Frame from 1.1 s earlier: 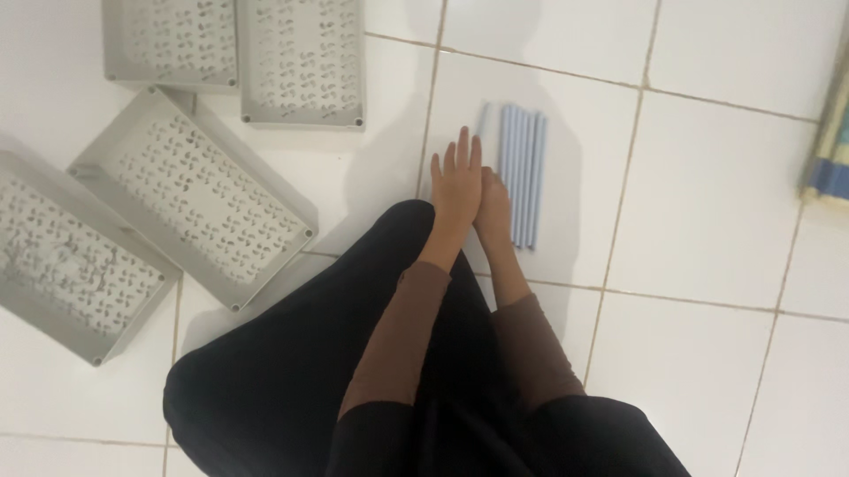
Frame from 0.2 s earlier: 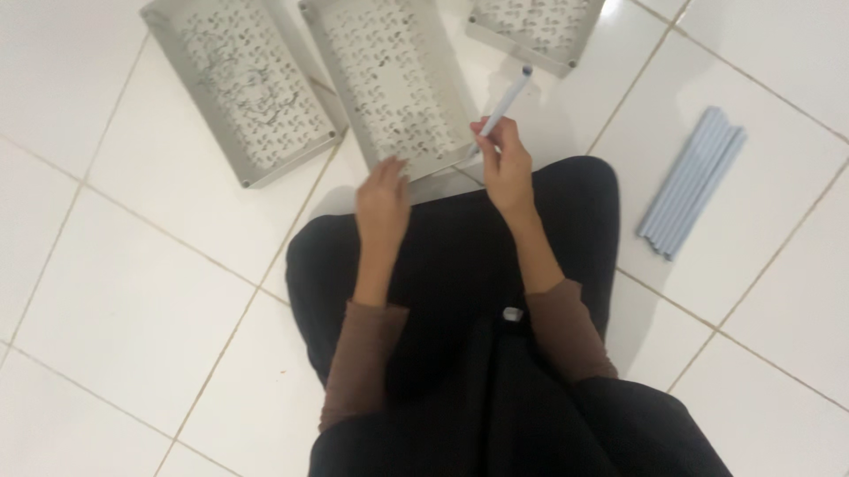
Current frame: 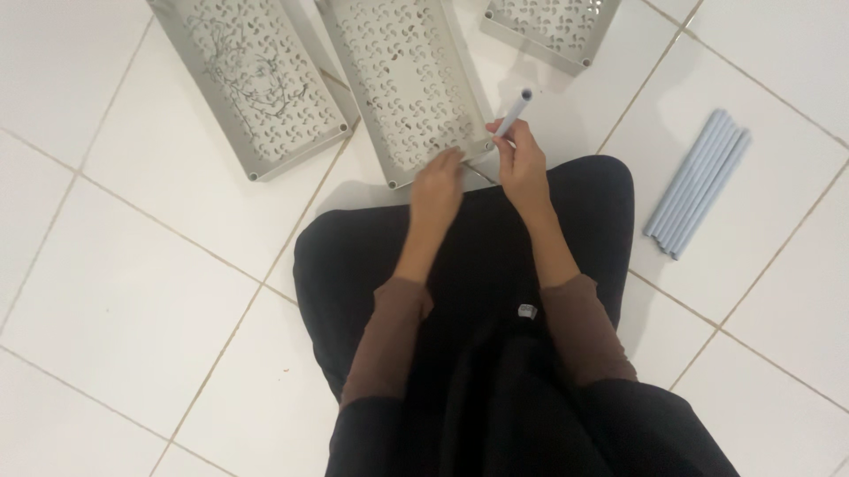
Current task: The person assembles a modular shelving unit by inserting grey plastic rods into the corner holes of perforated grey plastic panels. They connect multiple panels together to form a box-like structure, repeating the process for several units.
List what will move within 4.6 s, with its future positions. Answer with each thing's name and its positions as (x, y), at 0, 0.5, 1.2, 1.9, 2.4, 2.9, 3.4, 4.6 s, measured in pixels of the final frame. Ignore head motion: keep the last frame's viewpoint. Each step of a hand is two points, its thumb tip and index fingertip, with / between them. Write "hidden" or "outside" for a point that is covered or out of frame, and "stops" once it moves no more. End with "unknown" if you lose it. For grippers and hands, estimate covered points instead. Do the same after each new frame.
grey perforated plastic tray: (405, 77) (396, 70) (383, 78) (386, 84) (384, 72) (384, 72) (384, 72) (402, 82)
blue-grey plastic rod: (509, 119) (509, 121) (480, 144) (482, 166) (494, 139) stops
blue-grey plastic rod: hidden hidden hidden hidden hidden hidden (676, 145) (438, 173)
left hand: (458, 167)/(460, 151) (461, 164)/(462, 145) (459, 159)/(456, 145) (462, 169)/(459, 157) (485, 184)/(438, 159) (664, 171)/(669, 142) (647, 155)/(659, 122) (374, 161)/(368, 155)
right hand: (499, 137)/(499, 124) (483, 144)/(479, 137) (455, 157)/(466, 146) (465, 151)/(470, 169) (550, 165)/(566, 134) (650, 181)/(666, 172) (638, 182)/(650, 179) (439, 176)/(435, 160)

